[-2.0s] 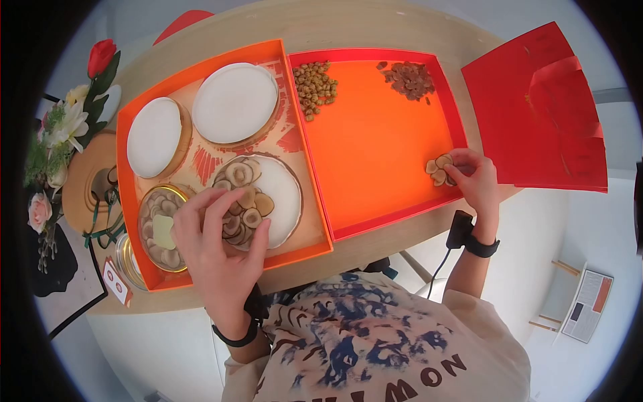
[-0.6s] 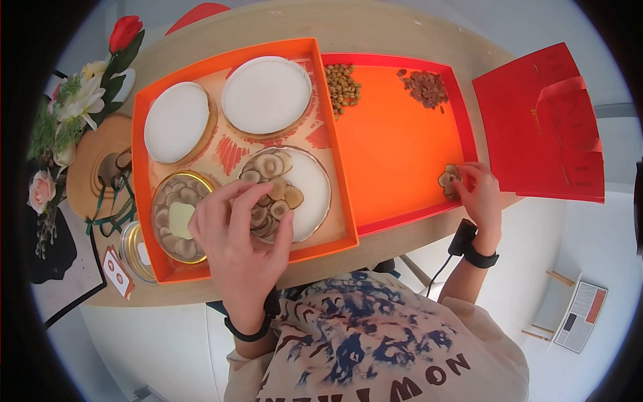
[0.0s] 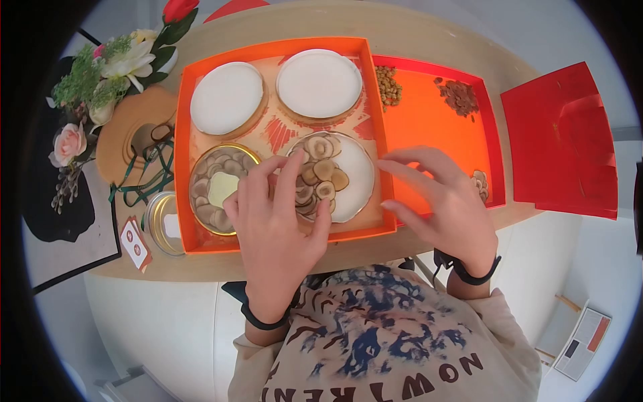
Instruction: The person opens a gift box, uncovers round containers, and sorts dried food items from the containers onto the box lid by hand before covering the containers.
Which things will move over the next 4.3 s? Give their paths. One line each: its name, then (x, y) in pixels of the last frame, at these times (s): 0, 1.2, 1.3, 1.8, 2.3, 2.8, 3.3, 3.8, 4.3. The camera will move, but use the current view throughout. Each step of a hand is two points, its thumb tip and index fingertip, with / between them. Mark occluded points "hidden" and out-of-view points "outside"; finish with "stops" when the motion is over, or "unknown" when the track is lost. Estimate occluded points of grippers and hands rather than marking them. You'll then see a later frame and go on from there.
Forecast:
small bunch of dried round slices: (480, 186) (480, 186) (480, 186) (480, 186) (480, 186) (480, 185) (479, 184) (474, 182) (467, 186)
left hand: (312, 201)/(302, 155) (302, 213)/(295, 180) (301, 211)/(296, 180) (310, 205)/(299, 176) (301, 199)/(300, 177) (301, 196)/(300, 171) (321, 186)/(318, 148) (325, 188)/(321, 164) (332, 193)/(329, 165)
right hand: (395, 200)/(391, 165) (343, 198)/(321, 153) (344, 200)/(322, 158) (340, 204)/(323, 156) (335, 208)/(324, 155) (398, 188)/(390, 138) (474, 193)/(486, 172) (471, 195)/(479, 170) (465, 197)/(471, 170)

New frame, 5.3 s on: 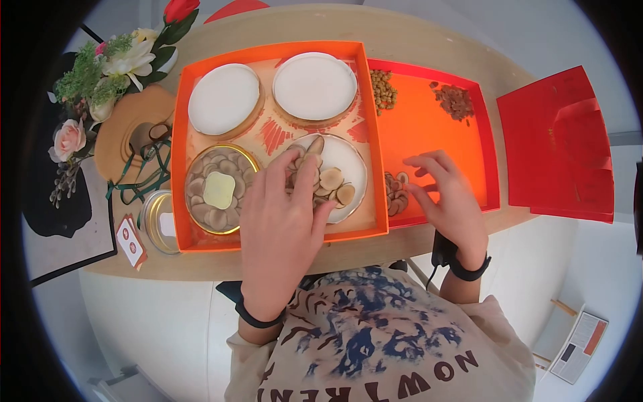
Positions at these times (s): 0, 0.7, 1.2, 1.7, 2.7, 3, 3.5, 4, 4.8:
large bunch of dried round slices: (321, 178) (319, 184) (321, 187) (321, 188) (323, 194) (325, 197) (321, 197) (323, 200) (319, 205)
left hand: (322, 205)/(312, 160) (300, 213)/(299, 161) (301, 211)/(303, 155) (302, 210)/(304, 151) (297, 215)/(294, 175) (300, 212)/(296, 182) (313, 219)/(305, 184) (311, 216)/(302, 190) (303, 213)/(301, 192)
right hand: (407, 189)/(409, 163) (353, 188)/(321, 151) (351, 177)/(311, 142) (340, 181)/(318, 148) (338, 208)/(317, 159) (344, 212)/(317, 170) (344, 210)/(323, 178) (339, 214)/(325, 188) (329, 217)/(322, 196)

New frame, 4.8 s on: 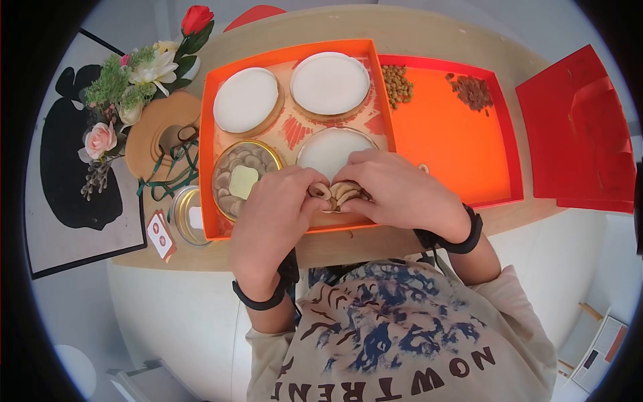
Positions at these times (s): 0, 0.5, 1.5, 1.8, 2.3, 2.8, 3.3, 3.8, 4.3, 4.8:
clear round lid with gold rim and label: (245, 181) (245, 181) (245, 181) (245, 181) (245, 181) (247, 182) (241, 182) (143, 238) (181, 224) (188, 220)
large bunch of dried round slices: (337, 194) (338, 188) (441, 184) (424, 196) stops
left hand: (322, 202)/(319, 182) (321, 193)/(315, 182) (423, 191)/(426, 173) (421, 172)/(434, 150) (245, 196)/(224, 167) (273, 208)/(237, 151) (275, 206)/(231, 153) (131, 276)/(138, 214) (172, 236)/(166, 226) (181, 229)/(162, 221)
right hand: (346, 206)/(340, 186) (345, 202)/(339, 182) (440, 197)/(438, 185) (459, 189)/(456, 173) (439, 188)/(433, 172) (345, 229)/(328, 197) (289, 276)/(280, 224) (302, 231)/(280, 187) (262, 191)/(236, 163) (271, 198)/(237, 160)

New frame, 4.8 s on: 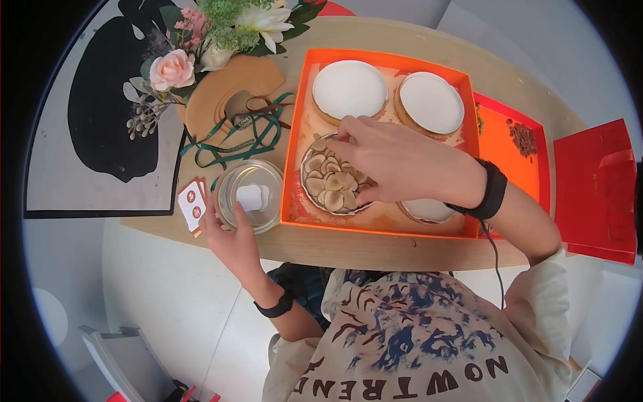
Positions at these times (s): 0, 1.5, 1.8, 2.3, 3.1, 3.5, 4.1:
left hand: (235, 204)/(212, 190) (348, 195)/(319, 157) (352, 199)/(321, 160) (343, 198)/(321, 154) (329, 201)/(318, 148) (332, 199)/(323, 151) (340, 187)/(330, 163)
right hand: (366, 194)/(339, 147) (351, 147)/(334, 145) (355, 157)/(352, 150) (366, 171)/(349, 148) (376, 183)/(344, 158) (376, 185)/(350, 159) (359, 190)/(349, 162)

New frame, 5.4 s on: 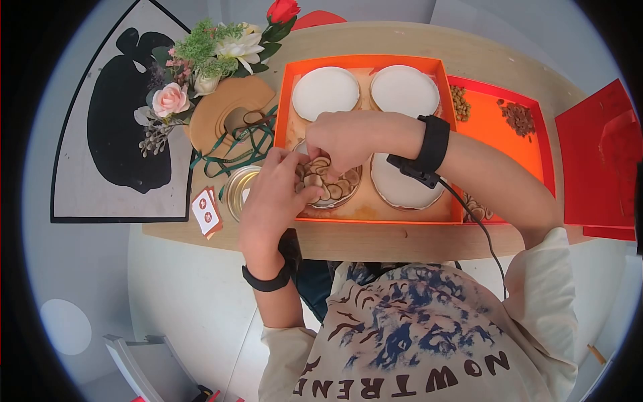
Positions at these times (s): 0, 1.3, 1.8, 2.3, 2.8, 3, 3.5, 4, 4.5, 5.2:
handful of dried round slices: (315, 169) (324, 147) (458, 128) (542, 192) (530, 199) (516, 197) (492, 191) (478, 189) hidden hidden
left hand: (318, 193)/(305, 159) (319, 162)/(301, 148) (460, 147)/(443, 129) (535, 193)/(526, 187) (517, 203)/(511, 192) (501, 199)/(496, 184) (497, 182)/(493, 170) (318, 149)/(314, 130) (310, 194)/(305, 170) (313, 198)/(310, 177)
right hand: (336, 180)/(332, 163) (337, 153)/(339, 144) (463, 142)/(457, 135) (543, 197)/(537, 190) (528, 206)/(526, 198) (514, 206)/(512, 198) (487, 194)/(477, 181) (478, 128)/(473, 120) (356, 159)/(343, 147) (362, 167)/(341, 153)

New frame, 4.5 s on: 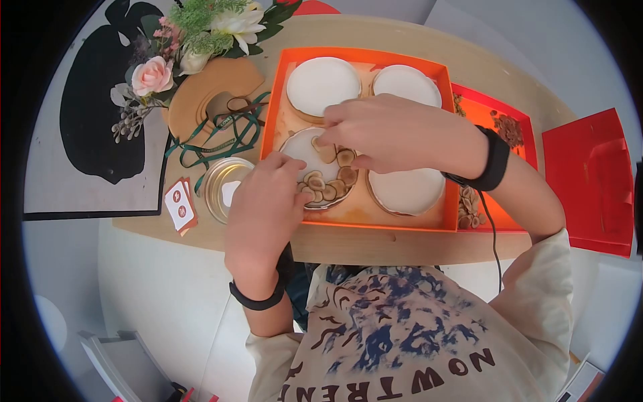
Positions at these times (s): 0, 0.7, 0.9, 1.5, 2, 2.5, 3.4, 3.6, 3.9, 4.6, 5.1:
handful of dried round slices: (331, 180) (330, 182) (331, 183) (332, 183) (333, 185) (334, 184) (331, 185) (327, 181) (332, 168) (475, 201) (463, 202)
left hand: (302, 193)/(298, 167) (305, 198)/(302, 175) (308, 199)/(303, 174) (315, 196)/(305, 179) (321, 197)/(310, 178) (323, 197)/(312, 179) (331, 196)/(321, 185) (329, 193)/(319, 181) (340, 177)/(327, 164) (485, 212)/(482, 199) (490, 199)/(491, 184)
right hand: (356, 159)/(343, 146) (358, 167)/(336, 151) (360, 168)/(338, 152) (357, 169)/(346, 152) (360, 170)/(351, 156) (359, 172)/(341, 162) (351, 178)/(338, 177) (347, 178)/(337, 174) (355, 166)/(345, 159) (493, 209)/(490, 200) (490, 213)/(484, 199)

